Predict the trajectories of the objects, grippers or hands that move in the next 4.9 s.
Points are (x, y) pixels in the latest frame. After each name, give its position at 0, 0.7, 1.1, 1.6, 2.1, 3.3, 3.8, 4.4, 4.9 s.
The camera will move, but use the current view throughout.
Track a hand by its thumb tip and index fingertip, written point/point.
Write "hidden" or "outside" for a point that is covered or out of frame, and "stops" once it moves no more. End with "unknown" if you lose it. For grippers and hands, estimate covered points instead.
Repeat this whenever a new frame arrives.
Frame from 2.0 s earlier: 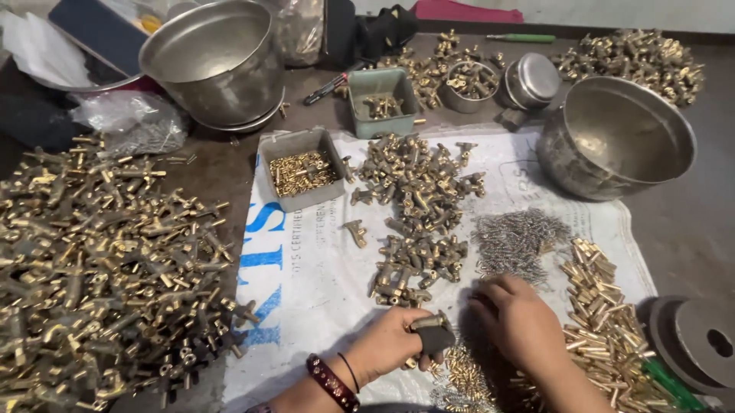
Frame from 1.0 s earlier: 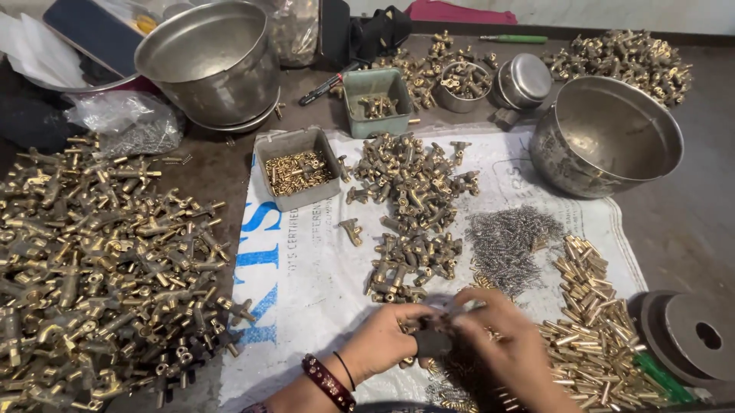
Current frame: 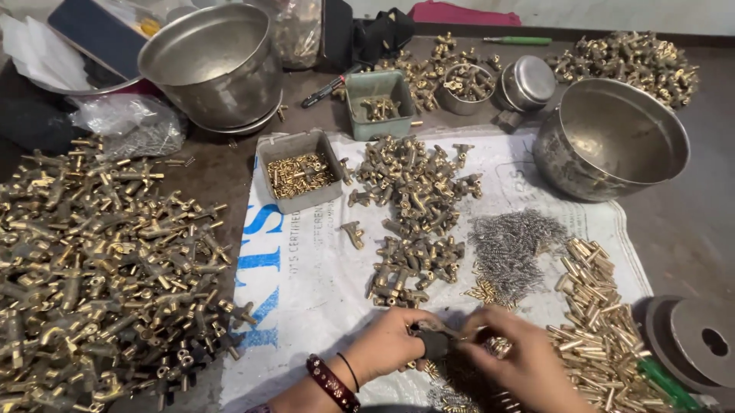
brass valve fitting: (434, 329) (428, 334) (409, 350) (410, 341) (406, 342) hidden hidden (213, 177) (213, 177)
brass valve fitting: (353, 234) (353, 234) (353, 234) (353, 234) (353, 234) (353, 234) (353, 234) (353, 234) (395, 291)
left hand: (437, 346)/(447, 335) (432, 354)/(440, 342) (432, 323)/(438, 342) (424, 307)/(434, 326) (424, 305)/(435, 325) (399, 333)/(402, 337) (305, 262)/(303, 239) (347, 253)/(367, 235) (440, 342)/(447, 337)
right hand: (472, 345)/(473, 330) (449, 329)/(447, 316) (484, 282)/(480, 270) (477, 271)/(477, 261) (473, 288)/(476, 277) (433, 344)/(440, 337) (461, 347)/(460, 344) (482, 292)/(479, 272) (461, 339)/(452, 326)

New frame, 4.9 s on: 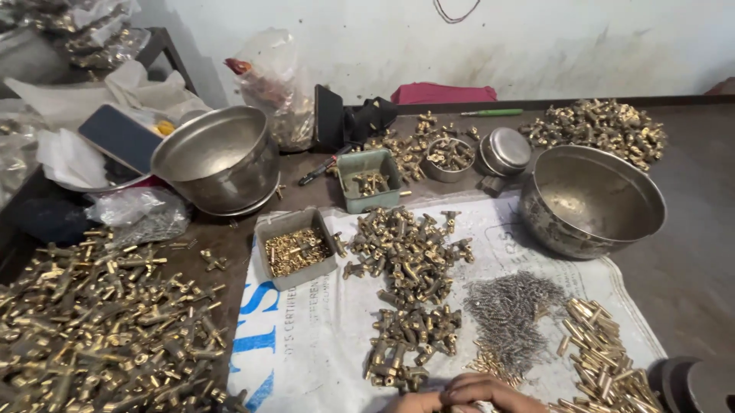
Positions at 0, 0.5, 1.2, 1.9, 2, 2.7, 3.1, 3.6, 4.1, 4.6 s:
brass valve fitting: (394, 365) outside (440, 409) outside outside (417, 410) (423, 410) outside (433, 403) (432, 401)
left hand: outside/(457, 412) outside/(454, 410) outside/(447, 407) (443, 412)/outside (442, 397)/outside (416, 375)/(424, 395) (417, 376)/(433, 408) outside/(449, 401) outside/(453, 401) outside/(453, 407)
right hand: outside/(457, 401) (561, 340)/(575, 336) (461, 395)/(454, 391) (480, 348)/(475, 334) (478, 343)/(474, 331) (436, 411)/(436, 398) (450, 383)/(454, 376) (462, 347)/(464, 335) (481, 399)/(473, 378) (476, 402)/(468, 384)

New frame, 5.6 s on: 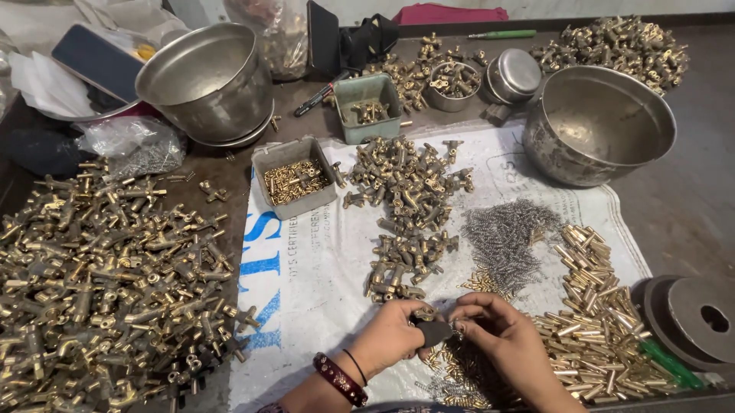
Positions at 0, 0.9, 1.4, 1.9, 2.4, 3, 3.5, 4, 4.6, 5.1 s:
brass valve fitting: (427, 315) (431, 327) (428, 318) (436, 318) (436, 322) (426, 340) (416, 328) (415, 325) (419, 342) (433, 295)
left hand: (436, 332)/(444, 325) (439, 346)/(442, 336) (428, 337)/(451, 321) (442, 336)/(449, 326) (436, 340)/(444, 338) (439, 317)/(442, 331) (424, 293)/(431, 332) (414, 291)/(424, 311) (428, 309)/(435, 328) (433, 327)/(445, 300)
right hand: (463, 328)/(460, 304) (444, 330)/(444, 320) (565, 254)/(566, 241) (457, 305)/(451, 300) (453, 316)/(450, 304) (448, 327)/(445, 314) (464, 287)/(463, 280) (434, 326)/(430, 312) (449, 284)/(449, 276) (455, 304)/(452, 282)

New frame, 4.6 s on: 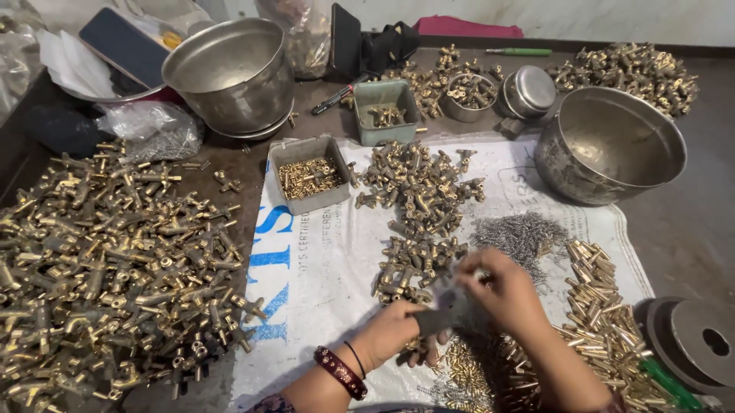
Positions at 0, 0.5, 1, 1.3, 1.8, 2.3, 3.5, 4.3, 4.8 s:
brass valve fitting: (423, 343) (438, 298) (444, 298) (443, 305) (455, 331) (426, 315) (433, 328) (420, 349) (419, 333)
left hand: (433, 311)/(438, 330) (437, 330)/(450, 304) (438, 327)/(447, 298) (433, 319)/(458, 289) (453, 340)/(462, 318) (440, 329)/(445, 323) (429, 343)/(443, 329) (443, 337)/(446, 343) (430, 307)/(437, 328)
right hand: (455, 288)/(455, 280) (461, 308)/(459, 286) (466, 322)/(468, 308) (506, 308)/(503, 287) (515, 307)/(512, 293) (486, 279)/(486, 270) (553, 275)/(553, 269) (456, 333)/(447, 317) (471, 295)/(472, 287)

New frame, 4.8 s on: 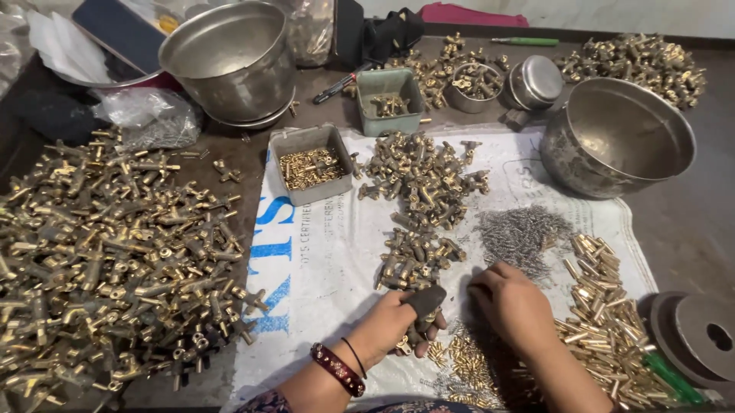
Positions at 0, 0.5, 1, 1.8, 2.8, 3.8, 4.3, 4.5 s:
brass valve fitting: (420, 328) (411, 321) (414, 315) (399, 333) (255, 268) stops
brass valve fitting: hidden hidden hidden hidden (370, 246) (437, 312) (396, 308) (398, 362)
left hand: (432, 302)/(439, 323) (426, 281)/(430, 311) (423, 283)/(434, 304) (412, 308)/(422, 314) (358, 259)/(373, 252) (440, 333)/(442, 329) (388, 330)/(404, 319) (397, 376)/(402, 371)
right hand: (473, 290)/(474, 282) (492, 297)/(487, 279) (459, 303)/(458, 292) (444, 329)/(453, 321) (478, 311)/(478, 295) (470, 312)/(464, 298) (461, 315)/(460, 302) (458, 318)/(458, 299)

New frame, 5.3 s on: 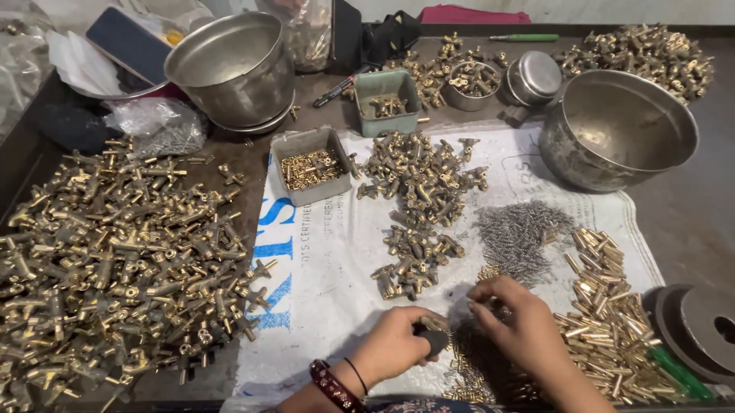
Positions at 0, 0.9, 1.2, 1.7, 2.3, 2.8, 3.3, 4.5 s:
brass valve fitting: (432, 325) (426, 309) (429, 316) (424, 334) (405, 317) (405, 310) (408, 329) hidden
left hand: (432, 340)/(445, 322) (426, 331)/(446, 315) (435, 335)/(452, 326) (429, 329)/(436, 335) (408, 297)/(420, 315) (401, 287)/(414, 319) (406, 305)/(411, 317) (401, 309)/(400, 283)
right hand: (476, 311)/(476, 296) (569, 266)/(578, 257) (488, 301)/(487, 286) (445, 316)/(442, 304) (435, 353)/(426, 340) (426, 351)/(423, 334) (425, 328)/(423, 314) (425, 340)/(419, 321)

